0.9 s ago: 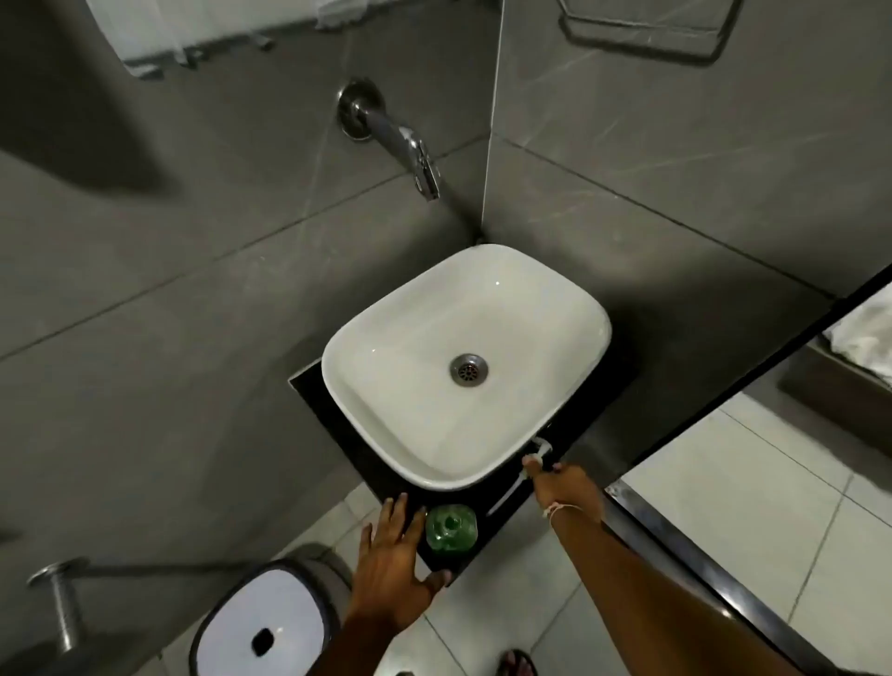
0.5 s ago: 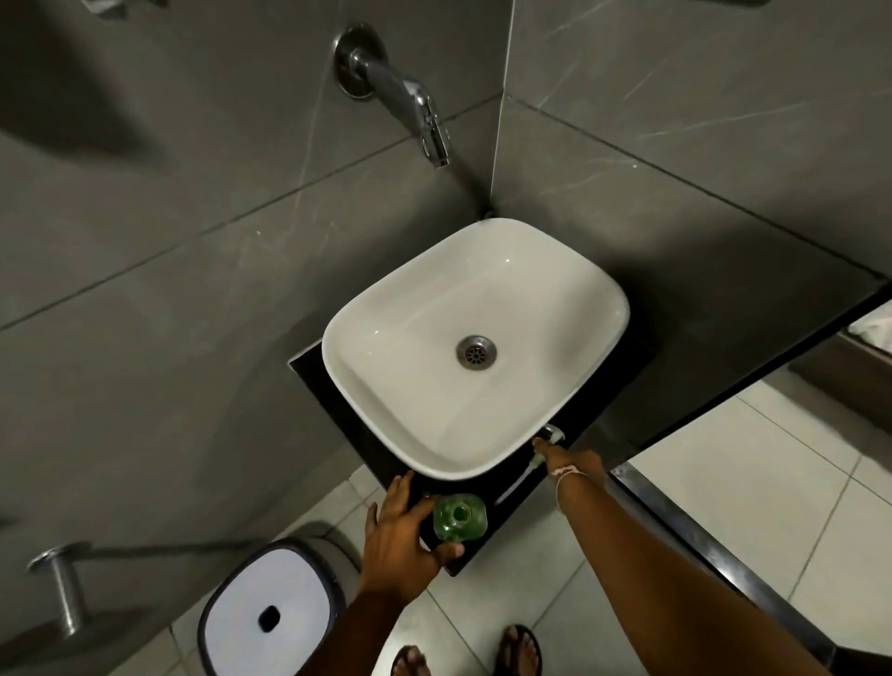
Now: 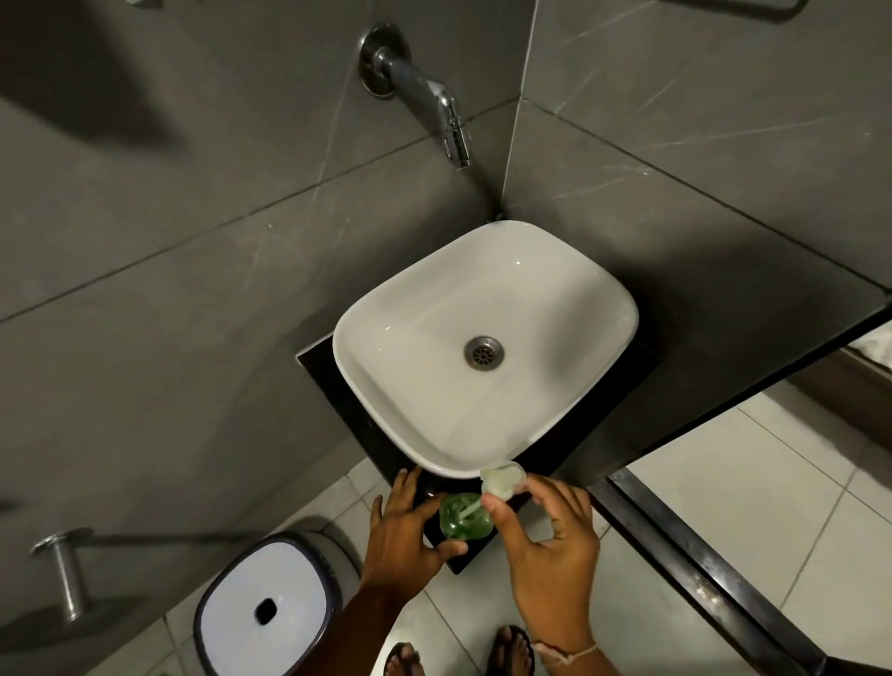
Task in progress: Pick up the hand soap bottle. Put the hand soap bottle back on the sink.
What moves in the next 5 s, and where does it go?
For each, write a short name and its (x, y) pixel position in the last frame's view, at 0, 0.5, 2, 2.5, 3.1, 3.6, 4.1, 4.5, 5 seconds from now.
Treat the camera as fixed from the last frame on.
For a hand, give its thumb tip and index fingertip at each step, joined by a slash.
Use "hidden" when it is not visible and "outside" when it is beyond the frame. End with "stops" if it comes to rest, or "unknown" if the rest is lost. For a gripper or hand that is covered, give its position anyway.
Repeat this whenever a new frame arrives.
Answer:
white soap pump with tube: (499, 484) (469, 511) (471, 517) (465, 511) (469, 505) (474, 511) stops
right hand: (486, 503)/(505, 484) (460, 523)/(475, 501) (445, 522)/(468, 508) (440, 520)/(473, 512) (440, 525)/(463, 490) (451, 527)/(468, 503) (439, 528)/(469, 509) (457, 529)/(468, 486) (489, 514)/(482, 479)

